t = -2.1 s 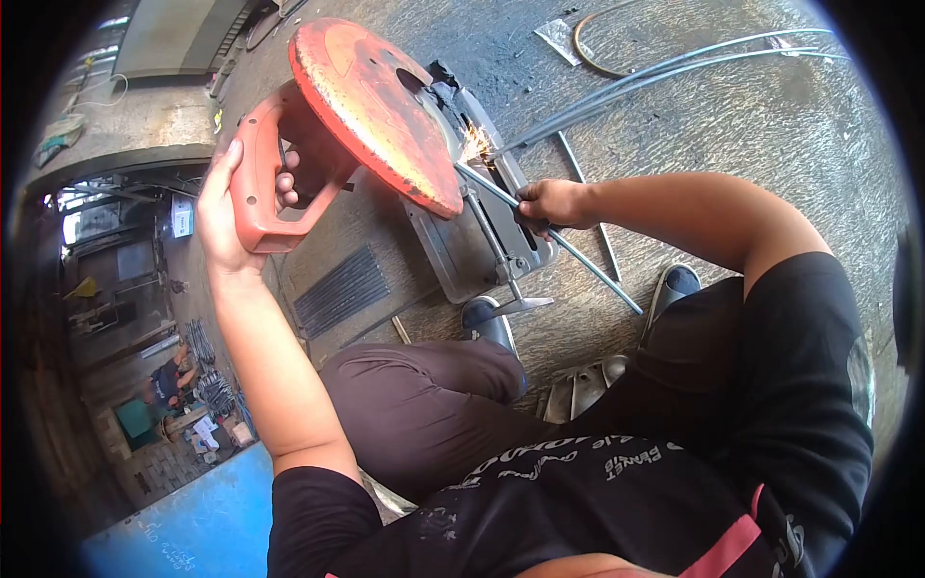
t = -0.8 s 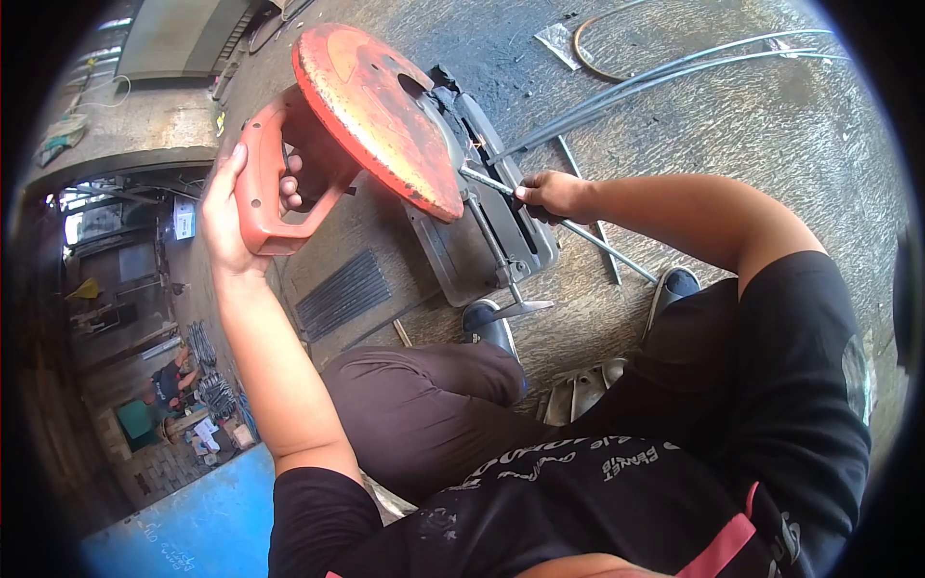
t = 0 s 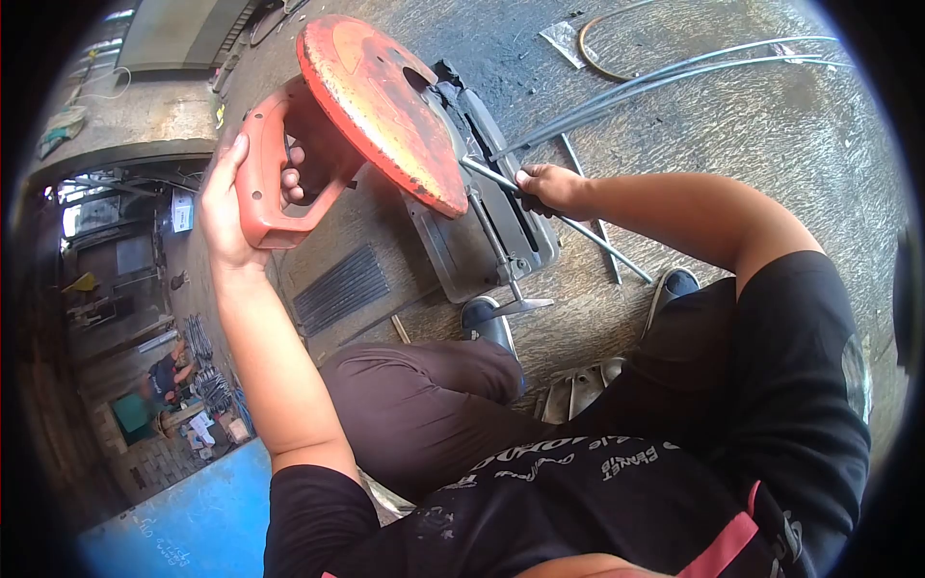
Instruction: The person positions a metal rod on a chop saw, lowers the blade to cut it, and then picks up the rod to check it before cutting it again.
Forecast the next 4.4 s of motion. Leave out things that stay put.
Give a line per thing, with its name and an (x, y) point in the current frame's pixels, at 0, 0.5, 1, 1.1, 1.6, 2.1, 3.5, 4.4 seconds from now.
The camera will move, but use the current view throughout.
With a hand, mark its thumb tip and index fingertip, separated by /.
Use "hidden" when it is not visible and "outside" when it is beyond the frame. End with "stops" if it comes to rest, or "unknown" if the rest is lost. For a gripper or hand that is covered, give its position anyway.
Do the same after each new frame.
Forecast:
short metal rod: (559, 215) (568, 215) (558, 219) (557, 221) (557, 219) (555, 220) (548, 231) (550, 227)
right hand: (512, 182)/(519, 199) (509, 189)/(518, 194) (507, 183)/(510, 198) (504, 184)/(506, 200) (498, 193)/(511, 196) (497, 200)/(510, 190) (499, 194)/(504, 207) (500, 181)/(506, 204)

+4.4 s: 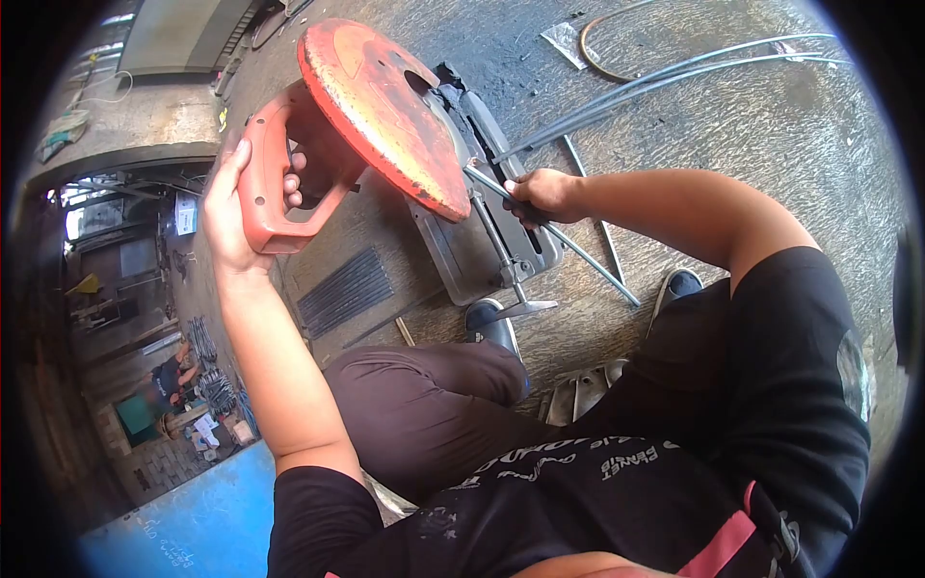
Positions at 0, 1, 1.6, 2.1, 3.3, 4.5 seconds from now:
short metal rod: (554, 230) (584, 106) (581, 110) (580, 114) (581, 110) (587, 117)
right hand: (503, 184)/(509, 206) (508, 130)/(520, 133) (505, 141)/(519, 142) (507, 143)/(519, 145) (508, 142)/(521, 143) (517, 138)/(531, 140)

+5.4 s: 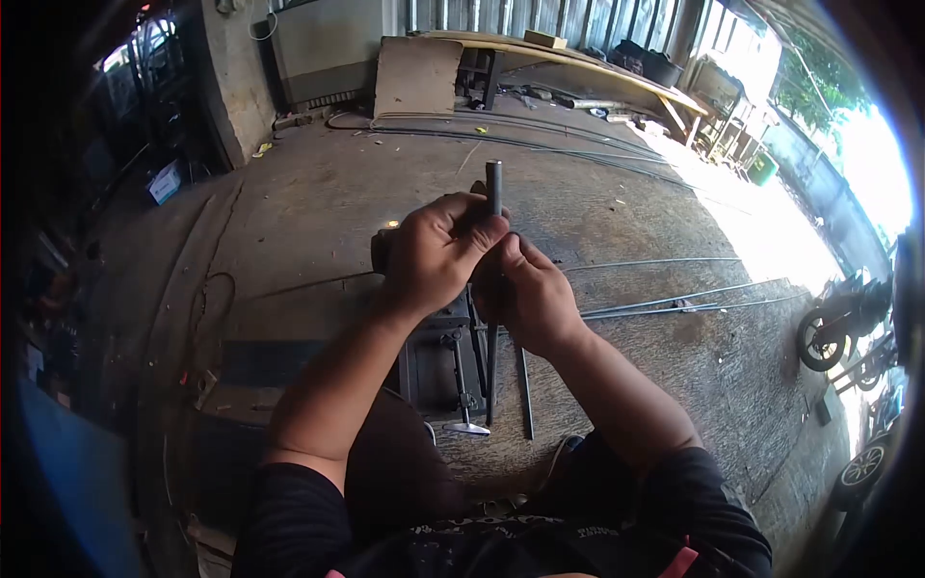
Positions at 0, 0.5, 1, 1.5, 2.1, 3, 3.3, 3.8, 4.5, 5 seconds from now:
short metal rod: (493, 289) (457, 300) (444, 309) (442, 314) (448, 316) (640, 249) (556, 217) (477, 248) (464, 288) (546, 310)
orange chop saw: (422, 260) (422, 260) (422, 260) (422, 260) (422, 260) (422, 260) (422, 260) (422, 260) (422, 260) (491, 256)
left hand: (501, 224)/(504, 218) (400, 190)/(453, 187) (285, 203)/(459, 158) (308, 200)/(452, 158) (329, 196)/(458, 163) (270, 182)/(349, 155) (313, 192)/(383, 172) (455, 225)/(461, 219) (474, 243)/(471, 249) (453, 212)/(443, 205)
right hand: (511, 238)/(481, 251) (463, 340)/(466, 336) (455, 349)/(455, 357) (441, 362)/(457, 354) (439, 361)/(456, 350) (669, 232)/(643, 218) (621, 230)/(596, 220) (523, 265)/(500, 277) (477, 297)/(464, 309) (553, 289)/(542, 298)

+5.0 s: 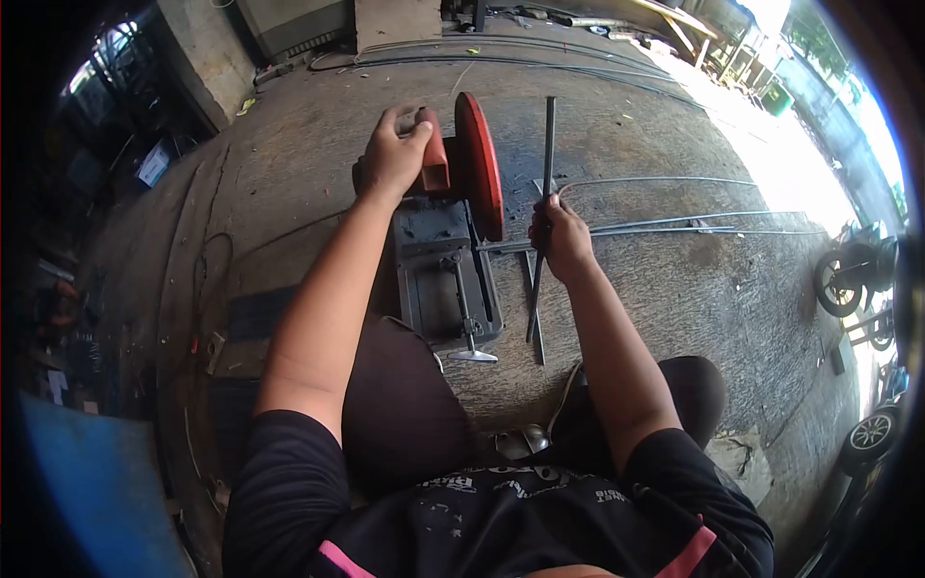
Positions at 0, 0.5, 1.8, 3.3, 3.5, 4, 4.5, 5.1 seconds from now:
short metal rod: (543, 223) (523, 322) (525, 324) (514, 313) stops
orange chop saw: (473, 165) (498, 173) (497, 173) (492, 164) stops
left hand: (424, 123)/(415, 117) (442, 124)/(441, 135) (445, 129)/(442, 136) (440, 101)/(441, 110) stops
right hand: (550, 198)/(537, 210) (515, 302)/(511, 309) (503, 309)/(503, 309) (511, 282)/(504, 291) (508, 288)/(500, 297) (504, 285)/(498, 295) stops

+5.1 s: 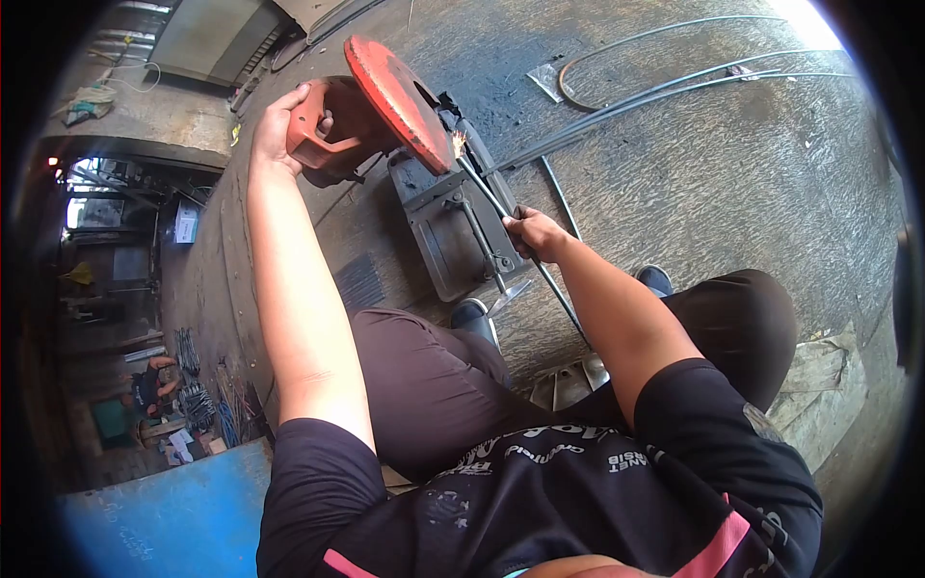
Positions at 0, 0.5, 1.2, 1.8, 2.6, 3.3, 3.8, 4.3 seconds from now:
short metal rod: (529, 250) (530, 250) (540, 251) (552, 219) (539, 232) (570, 90) (555, 110) (557, 111)
right hand: (502, 220)/(510, 227) (499, 223)/(511, 227) (511, 248)/(523, 237) (535, 200)/(540, 210) (523, 205)/(521, 221) (527, 100)/(535, 107) (513, 119)/(524, 125) (527, 121)/(515, 127)

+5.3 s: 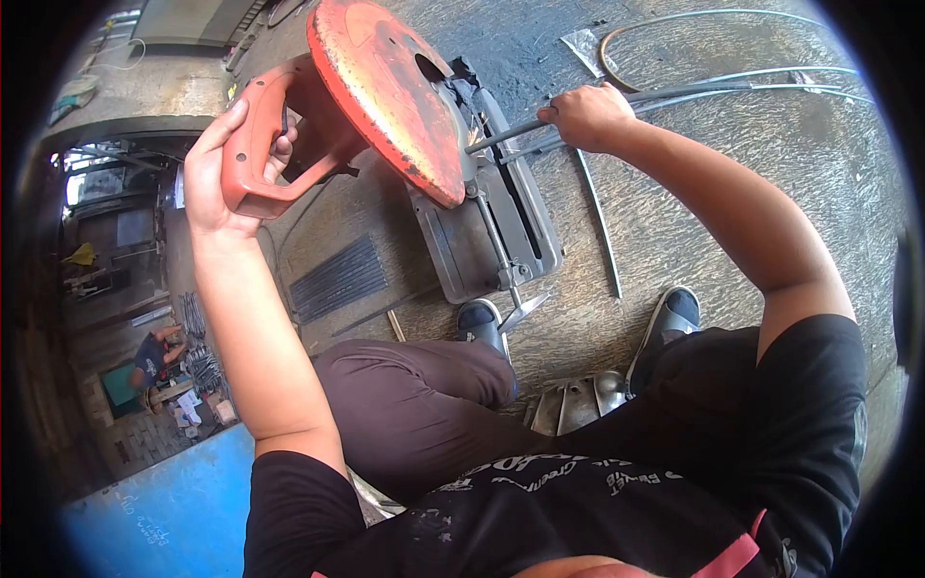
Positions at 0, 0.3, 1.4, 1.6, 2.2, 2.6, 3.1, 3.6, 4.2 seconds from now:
right hand: (568, 112)/(549, 115) (560, 114)/(550, 117) (552, 118)/(558, 122) stops

